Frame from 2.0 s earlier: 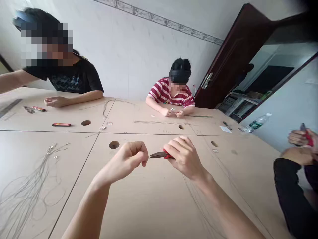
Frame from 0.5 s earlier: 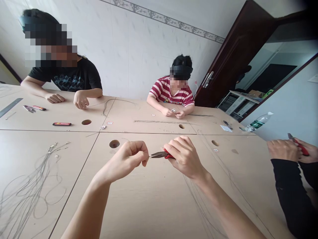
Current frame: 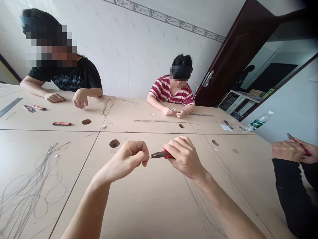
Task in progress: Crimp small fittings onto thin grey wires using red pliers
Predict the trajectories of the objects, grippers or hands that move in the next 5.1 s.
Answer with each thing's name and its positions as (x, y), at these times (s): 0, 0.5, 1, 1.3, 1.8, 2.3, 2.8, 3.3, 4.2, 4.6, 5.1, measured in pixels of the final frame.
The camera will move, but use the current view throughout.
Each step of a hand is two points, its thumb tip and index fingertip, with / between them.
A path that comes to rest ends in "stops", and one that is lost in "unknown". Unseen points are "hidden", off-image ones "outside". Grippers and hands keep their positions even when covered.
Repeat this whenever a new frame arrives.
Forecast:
red-handled pliers: (164, 155) (165, 155) (165, 155) (165, 156) (169, 155) (175, 156) (174, 157) (171, 157) (168, 160) stops
thin grey wire with fitting: (150, 157) (150, 158) (150, 159) (150, 159) (152, 156) (156, 159) (156, 156) (153, 156) (151, 159) stops
left hand: (144, 156)/(143, 163) (145, 157)/(144, 164) (146, 158)/(144, 165) (146, 157)/(144, 165) (149, 157)/(149, 160) (152, 158)/(152, 164) (146, 139)/(142, 147) (148, 136)/(141, 142) (147, 139)/(138, 144) stops
right hand: (164, 148)/(166, 152) (165, 148)/(167, 152) (165, 148)/(167, 153) (166, 148)/(167, 153) (168, 147)/(170, 152) (175, 147)/(178, 153) (175, 149)/(176, 154) (175, 149)/(175, 155) (176, 151)/(174, 158) stops

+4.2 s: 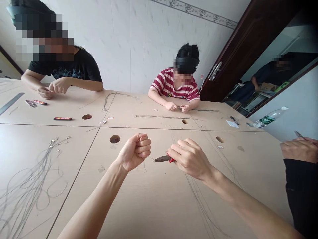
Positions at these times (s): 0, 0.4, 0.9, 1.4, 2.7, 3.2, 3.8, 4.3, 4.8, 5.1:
red-handled pliers: (168, 158) (169, 159) (169, 160) (170, 160) (173, 162) (176, 164) (175, 160) (179, 162) (177, 161) (177, 163)
thin grey wire with fitting: (150, 157) (149, 158) (150, 158) (150, 159) (153, 160) (155, 161) (155, 157) (158, 158) (157, 162) (154, 165)
left hand: (146, 136)/(136, 141) (146, 138)/(136, 142) (148, 138)/(136, 142) (147, 139)/(136, 143) (151, 140)/(140, 144) (153, 141)/(142, 145) (153, 137)/(145, 142) (154, 139)/(146, 144) (159, 147)/(151, 152) (153, 149)/(144, 155)
right hand: (176, 149)/(175, 157) (177, 150)/(174, 158) (177, 151)/(174, 158) (176, 151)/(174, 159) (180, 154)/(177, 161) (181, 156)/(179, 163) (181, 154)/(179, 160) (187, 155)/(184, 161) (184, 155)/(181, 161) (184, 156)/(181, 162)

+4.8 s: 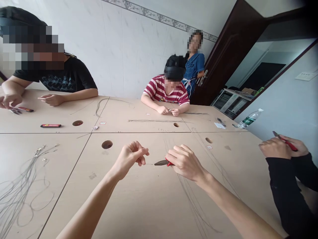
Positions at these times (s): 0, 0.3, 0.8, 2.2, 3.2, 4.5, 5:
red-handled pliers: (167, 162) (166, 163) (168, 163) (176, 169) (191, 173) hidden (184, 183)
thin grey wire with fitting: (148, 164) (145, 167) (144, 166) (164, 166) (176, 176) hidden (175, 183)
left hand: (148, 150)/(141, 154) (143, 151)/(134, 158) (138, 153)/(134, 159) (163, 166)/(154, 172) (177, 176)/(171, 181) unknown
right hand: (173, 156)/(170, 162) (172, 157)/(170, 163) (174, 157)/(171, 162) (166, 171)/(164, 168) (180, 170)/(180, 175) unknown

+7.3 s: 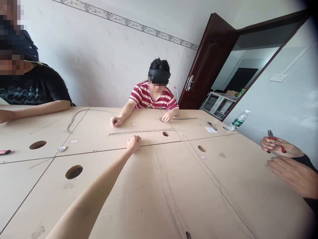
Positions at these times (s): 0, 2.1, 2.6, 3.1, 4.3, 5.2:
red-handled pliers: (189, 236) hidden hidden (141, 200) (91, 221) (139, 206)
thin grey wire with fitting: hidden hidden outside outside (67, 233) (104, 217)
left hand: (143, 142)/(141, 139) outside outside outside (61, 231)/outside (100, 216)/(95, 230)

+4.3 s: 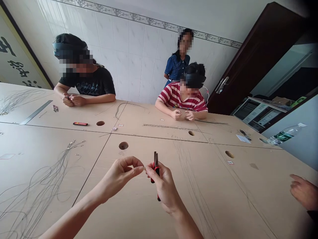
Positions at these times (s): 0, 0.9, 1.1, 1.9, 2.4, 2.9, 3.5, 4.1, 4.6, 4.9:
red-handled pliers: (156, 167) (183, 169) (177, 167) (168, 161) (164, 163) (161, 164) (171, 160) (171, 161) stops
thin grey wire with fitting: (145, 168) (162, 168) (164, 165) (156, 162) (156, 163) (153, 160) (159, 159) stops
left hand: (144, 165)/(140, 173) (162, 165)/(156, 174) (163, 164)/(159, 172) (155, 161)/(150, 170) (154, 163)/(152, 170) (152, 161)/(152, 167) (156, 160)/(157, 167) (155, 161)/(157, 164) (156, 162)/(159, 168) (151, 158)/(151, 160)
right hand: (147, 166)/(148, 174) (176, 164)/(171, 167) (168, 165)/(164, 169) (160, 159)/(161, 165) (161, 163)/(162, 167) (157, 163)/(158, 169) (163, 158)/(163, 167) stops

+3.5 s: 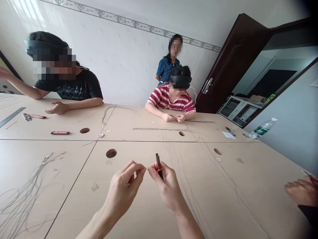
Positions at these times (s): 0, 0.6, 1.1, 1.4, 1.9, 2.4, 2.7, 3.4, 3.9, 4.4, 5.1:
red-handled pliers: (160, 167) (160, 169) (159, 169) (160, 171) (157, 174) (155, 177) (153, 178) (151, 180) (155, 174) stops
thin grey wire with fitting: (147, 168) (147, 168) (147, 170) (146, 170) (143, 172) (142, 174) (141, 175) (140, 177) (142, 172) stops
left hand: (144, 169)/(145, 176) (142, 170)/(145, 173) (144, 172)/(148, 178) (137, 168)/(138, 169) (138, 170)/(139, 181) (138, 172)/(137, 182) (137, 172)/(135, 183) (136, 172)/(134, 182) (135, 169)/(141, 165) (141, 174)/(143, 176) (136, 171)/(141, 171)
right hand: (150, 167)/(151, 175) (151, 167)/(152, 176) (150, 168)/(151, 178) (150, 169)/(152, 177) (147, 172)/(151, 180) (147, 174)/(148, 180) (148, 178)/(146, 181) (147, 177)/(146, 181) (147, 173)/(148, 177) (147, 175)/(147, 180) (148, 176)/(148, 181)

